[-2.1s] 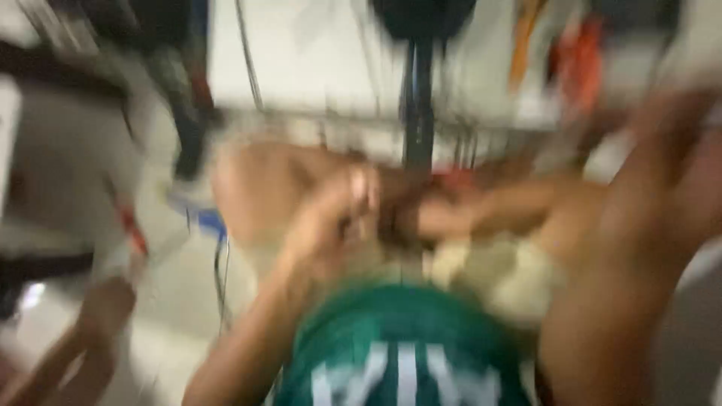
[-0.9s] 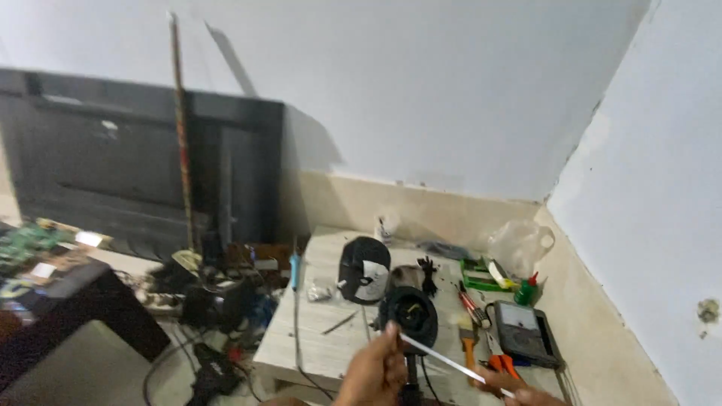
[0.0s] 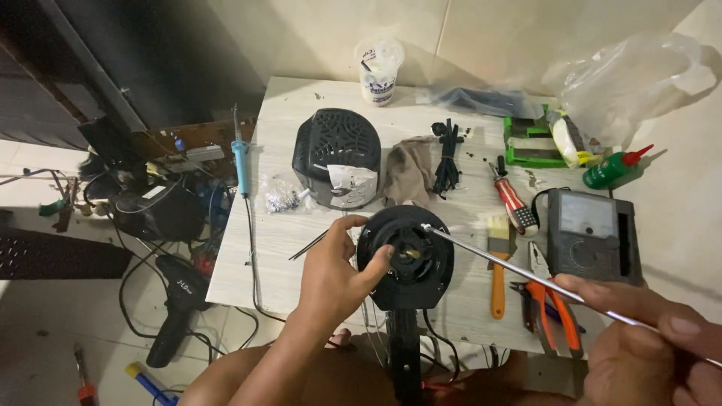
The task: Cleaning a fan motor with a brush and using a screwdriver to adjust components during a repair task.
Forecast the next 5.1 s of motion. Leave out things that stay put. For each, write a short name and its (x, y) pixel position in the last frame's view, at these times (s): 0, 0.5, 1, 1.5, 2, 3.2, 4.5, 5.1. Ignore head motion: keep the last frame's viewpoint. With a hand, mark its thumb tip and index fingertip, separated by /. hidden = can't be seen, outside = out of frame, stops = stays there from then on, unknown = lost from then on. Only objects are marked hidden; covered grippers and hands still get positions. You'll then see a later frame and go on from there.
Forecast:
long screwdriver with black and yellow handle: (587, 303) (593, 316) (621, 329) (580, 306) (568, 222) (559, 243) (568, 233) (561, 229)
small silver screw: (426, 228) (420, 226) (406, 233) (396, 233) hidden hidden hidden hidden
left hand: (385, 252)/(363, 226) (382, 239)/(359, 233) (386, 242)/(360, 236) (385, 243)/(360, 236) (384, 241)/(356, 229) (379, 243)/(358, 238) (380, 244)/(361, 238) (384, 258)/(361, 243)
right hand: (659, 343)/(684, 314) (625, 329)/(649, 314) (556, 298)/(583, 292) (517, 284)/(532, 273) (479, 234)/(484, 218) (473, 233)/(490, 217) (504, 232)/(534, 194) (580, 244)/(573, 166)

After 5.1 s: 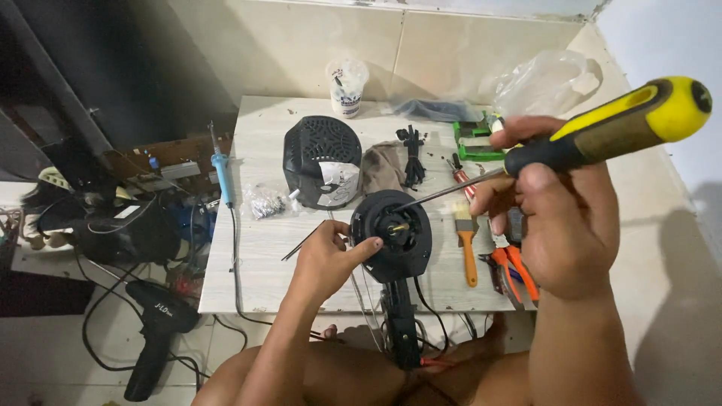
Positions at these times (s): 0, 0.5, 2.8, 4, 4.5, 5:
long screwdriver with black and yellow handle: (519, 166) (506, 163) (564, 327) (603, 318) (617, 332) (598, 334)
small silver screw: hidden hidden hidden (328, 236) (342, 240) (349, 251)
left hand: (374, 242)/(349, 236) (371, 243)/(348, 241) (357, 271)/(346, 281) (309, 232)/(327, 221) (329, 241)/(346, 238) (332, 244)/(355, 248)
right hand: (532, 171)/(521, 125) (493, 174)/(506, 139) (697, 403)/(671, 360) (709, 361)/(708, 322) outside (697, 382)/(695, 341)

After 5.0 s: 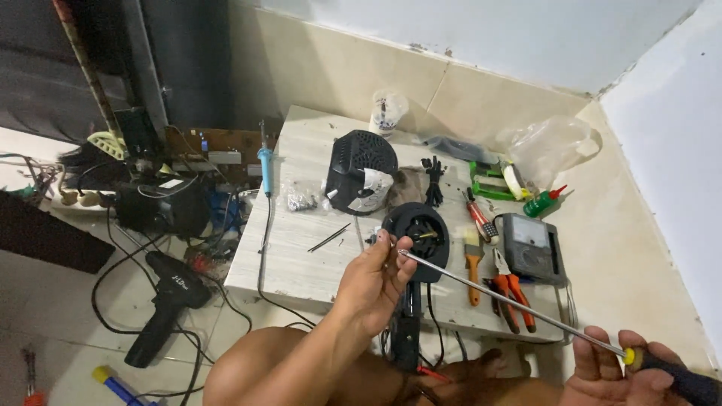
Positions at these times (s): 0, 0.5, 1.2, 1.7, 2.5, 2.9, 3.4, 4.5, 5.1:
long screwdriver with black and yellow handle: (587, 337) (545, 335) (493, 318) (506, 306) (557, 294) (552, 286) (561, 255) (556, 224) (557, 224)
small silver screw: (393, 239) (377, 236) (359, 233) (365, 228) (438, 236) (437, 241) (439, 225) (432, 243) (426, 242)
left hand: (380, 231)/(397, 238) (364, 230)/(381, 232) (348, 228)/(365, 229) (350, 224)/(364, 224) (380, 215)/(376, 220) (402, 247)/(389, 254) (400, 249)/(387, 259) (396, 252)/(395, 264) (395, 251)/(397, 264)
right hand: (664, 376)/(662, 345) (602, 373)/(610, 351) (511, 345)/(523, 330) (535, 316)/(533, 303) (609, 328)/(603, 319) (588, 292)/(592, 285) (527, 261)/(546, 236) (510, 220)/(516, 221) (517, 219)/(529, 214)

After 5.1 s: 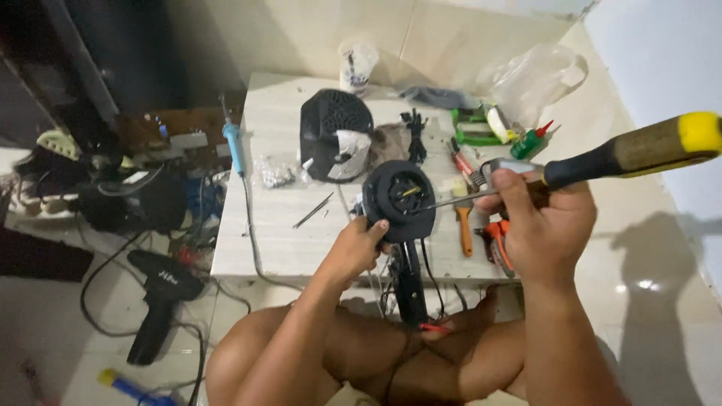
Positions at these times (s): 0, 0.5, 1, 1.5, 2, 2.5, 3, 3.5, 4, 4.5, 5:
long screwdriver with black and yellow handle: (547, 176) (533, 176) (532, 178) (534, 182) (537, 180) (531, 184) (534, 183) (539, 178) (589, 164) (550, 159) (541, 159)
left hand: (381, 222)/(384, 235) (376, 220)/(385, 233) (377, 227)/(384, 239) (378, 225)/(384, 238) (379, 225)/(383, 236) (379, 224)/(382, 233) (390, 218)/(379, 233) (385, 220)/(378, 235) (383, 222)/(370, 235) stops
right hand: (504, 175)/(516, 168) (509, 175)/(510, 164) (506, 175)/(520, 169) (509, 179)/(518, 174) (510, 176)/(522, 173) (508, 180)/(513, 174) (543, 182)/(546, 160) (543, 180)/(559, 159) (647, 161)/(674, 137) (578, 155)/(604, 136) (567, 161)/(580, 138)

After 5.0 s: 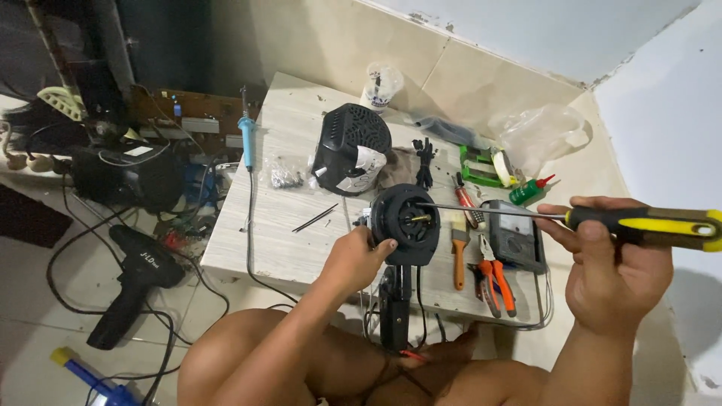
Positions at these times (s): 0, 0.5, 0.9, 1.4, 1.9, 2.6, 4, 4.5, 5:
long screwdriver with black and yellow handle: (566, 217) (570, 215) (555, 191) (549, 175) (642, 240) (573, 252) (576, 265) (612, 248) (580, 223)
small silver screw: hidden hidden hidden hidden hidden hidden (389, 214) (464, 214) (479, 217)
left hand: (389, 245)/(373, 252) (389, 244)/(374, 253) (390, 243)/(377, 252) (387, 242)/(377, 251) (353, 215)/(348, 209) (355, 196)/(359, 202) (381, 207)/(391, 210) (381, 215)/(381, 213) (391, 225)/(385, 214)
right hand: (592, 223)/(606, 204) (596, 218)/(618, 205) (574, 198)/(583, 165) (555, 178)/(580, 156) (719, 255)/outside (616, 264)/(620, 249) (536, 266)/(552, 246) (564, 246)/(581, 236) (531, 226)/(539, 214)

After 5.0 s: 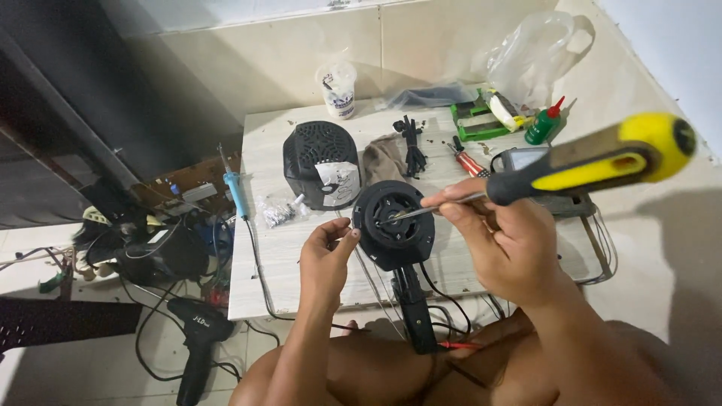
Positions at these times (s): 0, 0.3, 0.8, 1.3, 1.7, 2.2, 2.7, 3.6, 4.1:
long screwdriver with black and yellow handle: (502, 188) (457, 166) (459, 166) (480, 178) (460, 154) (472, 165) (464, 169) (469, 168) (466, 176)
small silver screw: (382, 222) (379, 227) (364, 239) (360, 240) (357, 241) (354, 240) (351, 245) (363, 243) (364, 250)
left hand: (353, 235)/(349, 223) (355, 236)/(351, 223) (364, 236)/(354, 222) (366, 239)/(354, 223) (358, 225)/(354, 224) (367, 244)/(353, 233) (366, 256)/(360, 245) (369, 257)/(362, 247) (373, 253)/(362, 248)
right hand: (449, 209)/(449, 194) (409, 198)/(422, 186) (403, 194)/(407, 181) (412, 184)/(428, 185) (420, 178)/(419, 170) (419, 178)/(432, 182) (421, 178)/(421, 180) (422, 183)/(432, 185) (460, 197)/(445, 145)

